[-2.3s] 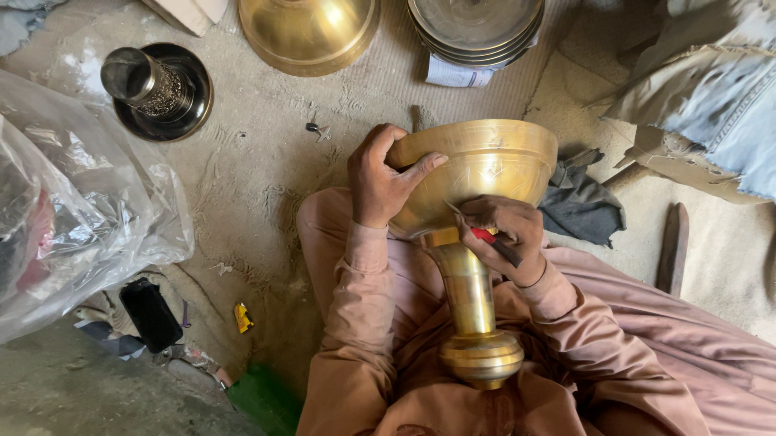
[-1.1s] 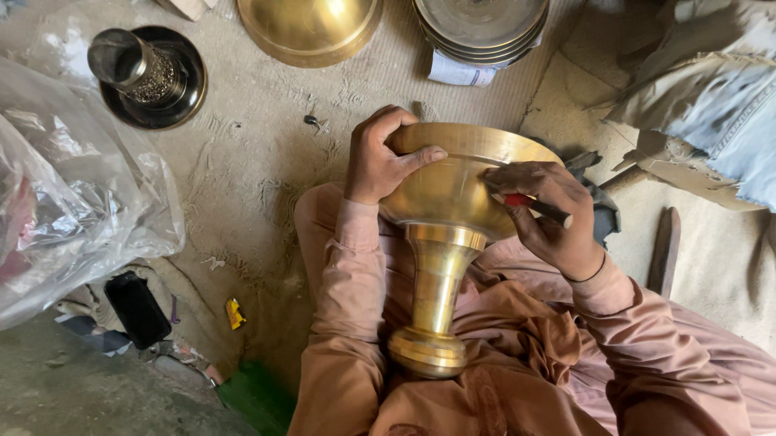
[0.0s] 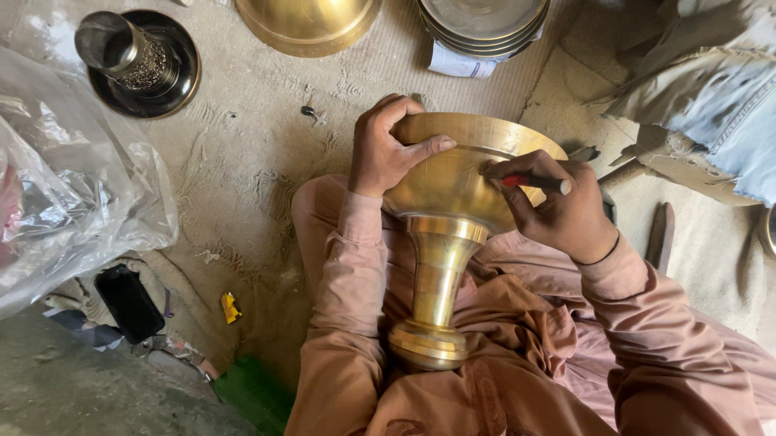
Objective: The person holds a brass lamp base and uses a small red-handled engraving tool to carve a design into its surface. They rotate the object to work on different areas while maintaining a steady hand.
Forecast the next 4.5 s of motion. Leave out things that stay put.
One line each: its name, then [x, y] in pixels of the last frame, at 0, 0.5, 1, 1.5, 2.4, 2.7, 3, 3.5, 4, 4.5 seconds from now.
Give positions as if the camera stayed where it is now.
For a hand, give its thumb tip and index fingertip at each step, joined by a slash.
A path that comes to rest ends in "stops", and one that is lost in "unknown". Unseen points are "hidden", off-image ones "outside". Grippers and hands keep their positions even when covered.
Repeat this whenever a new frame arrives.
brass lamp base: [451, 216] [452, 216] [452, 216] [451, 216] [451, 217] [450, 217] [445, 216] [449, 206] [468, 207] [470, 209]
red-handled engraving tool: [521, 180] [525, 197] [527, 204] [530, 212] [526, 233] [523, 236] [571, 210] [569, 150] [609, 175] [519, 204]
left hand: [454, 143]/[422, 123] [453, 144]/[420, 124] [451, 142]/[419, 122] [451, 143]/[418, 124] [446, 143]/[415, 127] [444, 139]/[411, 124] [415, 140]/[398, 113] [386, 147]/[367, 142] [434, 135]/[411, 126] [446, 138]/[419, 114]
right hand: [501, 188]/[507, 172] [505, 198]/[507, 185] [505, 203]/[507, 191] [510, 205]/[513, 193] [507, 217]/[515, 214] [506, 222]/[513, 220] [555, 186]/[565, 188] [559, 126]/[567, 131] [593, 151]/[598, 158] [493, 183]/[507, 188]

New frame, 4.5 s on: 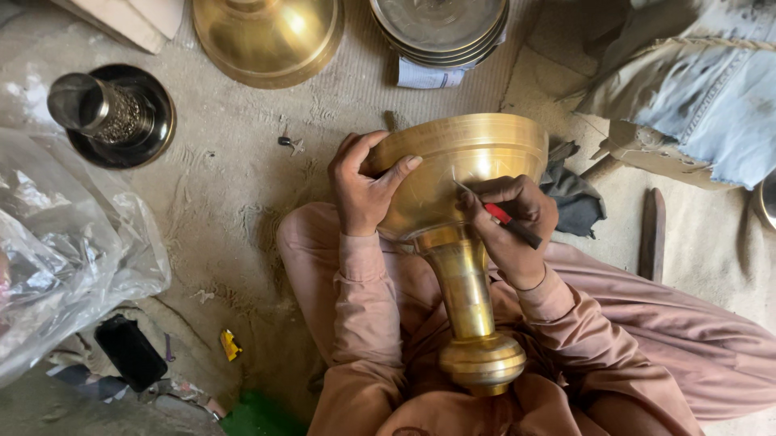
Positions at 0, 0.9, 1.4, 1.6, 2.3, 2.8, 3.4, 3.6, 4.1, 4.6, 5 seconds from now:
red-handled engraving tool: [498, 214] [496, 212] [493, 220] [482, 230] [480, 233] [480, 235] [491, 186] [486, 180] [483, 169] [487, 173] [501, 186]
right hand: [470, 196]/[484, 200] [467, 198]/[478, 202] [467, 209]/[478, 210] [456, 214]/[478, 222] [455, 231]/[464, 223] [458, 233]/[464, 228] [473, 188]/[468, 172] [472, 185]/[467, 167] [474, 184]/[466, 164] [476, 189]/[473, 169] [483, 197]/[484, 177]

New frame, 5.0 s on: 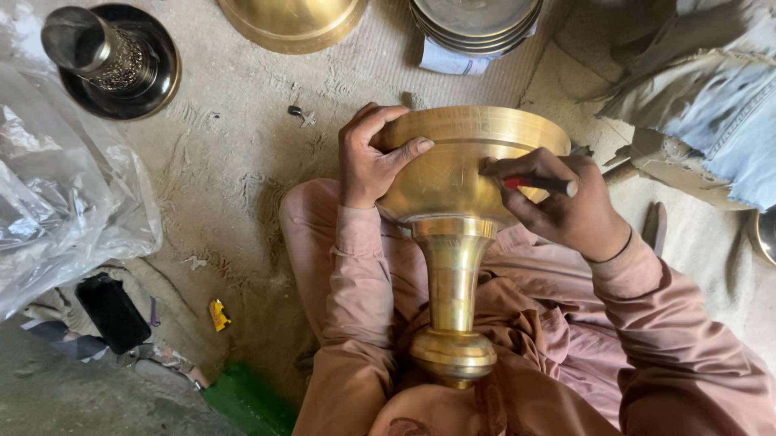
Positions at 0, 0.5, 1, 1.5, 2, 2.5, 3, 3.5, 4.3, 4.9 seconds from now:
red-handled engraving tool: [520, 182] [521, 185] [527, 189] [526, 205] [524, 196] [528, 201] [533, 213] [538, 220] [552, 164] [573, 177]
left hand: [432, 140]/[407, 113] [430, 141]/[407, 113] [428, 142]/[406, 114] [425, 142]/[403, 115] [425, 142]/[404, 115] [425, 141]/[403, 115] [423, 141]/[399, 114] [416, 138]/[394, 112] [402, 134]/[390, 143] [421, 141]/[404, 124]
right hand: [500, 191]/[504, 170] [504, 196]/[507, 176] [507, 199]/[512, 184] [505, 203]/[507, 190] [506, 203]/[504, 181] [508, 209]/[514, 187] [508, 211]/[520, 199] [517, 201]/[529, 199] [545, 139]/[547, 139] [560, 156]/[567, 162]

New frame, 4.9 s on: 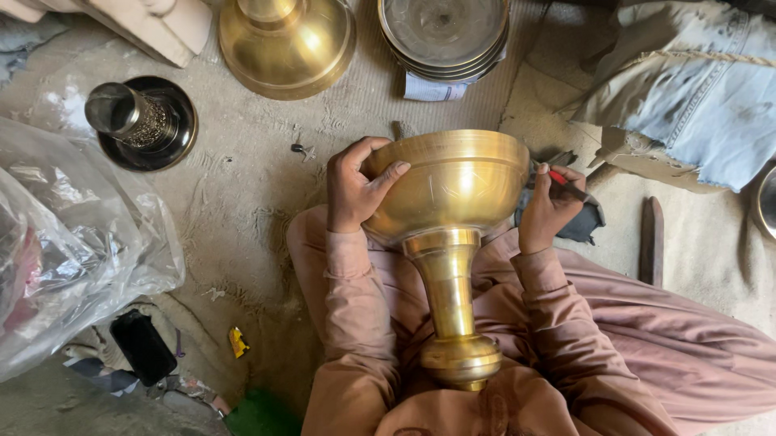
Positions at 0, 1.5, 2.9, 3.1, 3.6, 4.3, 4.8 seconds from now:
brass lamp base: [443, 229] [430, 187] [429, 196] stops
red-handled engraving tool: [560, 180] [548, 203] [480, 195] [478, 195] [472, 199] [466, 198] [477, 189]
left hand: [407, 161]/[391, 148] [378, 100]/[372, 85] [404, 106]/[391, 97] stops
right hand: [544, 163]/[552, 167] [523, 186]/[535, 188] [463, 175]/[470, 183] [459, 175]/[469, 183] [453, 179]/[464, 188] [447, 195]/[457, 194] [451, 187]/[454, 183]

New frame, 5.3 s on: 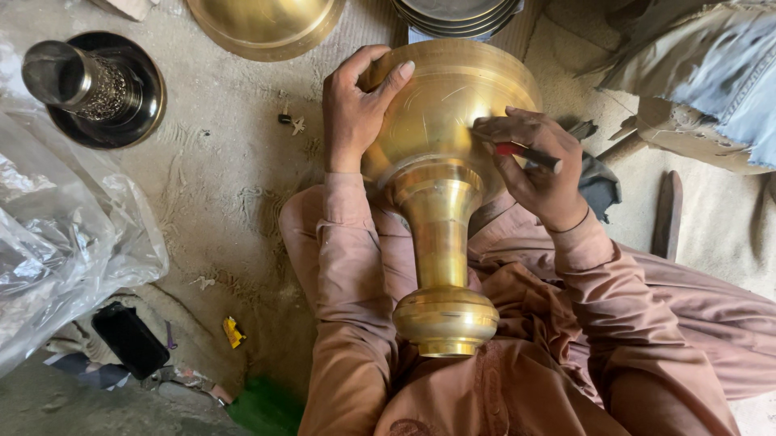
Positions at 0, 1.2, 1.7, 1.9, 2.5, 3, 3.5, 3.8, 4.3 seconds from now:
red-handled engraving tool: [512, 149] [513, 147] [514, 164] [510, 170] [507, 183] [526, 236] [534, 220] [500, 164] [496, 152]
left hand: [411, 65]/[391, 52] [410, 66]/[392, 52] [409, 64]/[391, 49] [408, 69]/[391, 56] [401, 64]/[386, 55] [330, 71]/[335, 67] [344, 94]/[350, 96] [357, 97]/[360, 101] [364, 101]/[364, 101]
right hand: [487, 143]/[494, 134] [487, 149]/[497, 136] [492, 162]/[504, 153] [496, 167]/[503, 158] [487, 176]/[494, 175] [509, 243]/[513, 236] [503, 219]/[512, 214] [477, 152]/[490, 150] [467, 130]/[484, 142]

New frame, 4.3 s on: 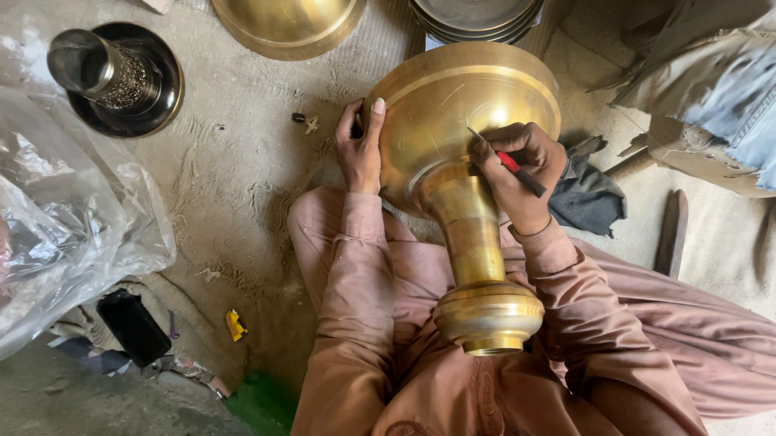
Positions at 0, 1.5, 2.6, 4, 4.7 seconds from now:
red-handled engraving tool: [507, 162] [490, 173] [513, 124] [519, 136] [524, 152]
right hand: [480, 139]/[496, 151] [473, 182]/[475, 169] [493, 126]/[499, 114] [488, 138]/[501, 128] [497, 147]/[507, 141]

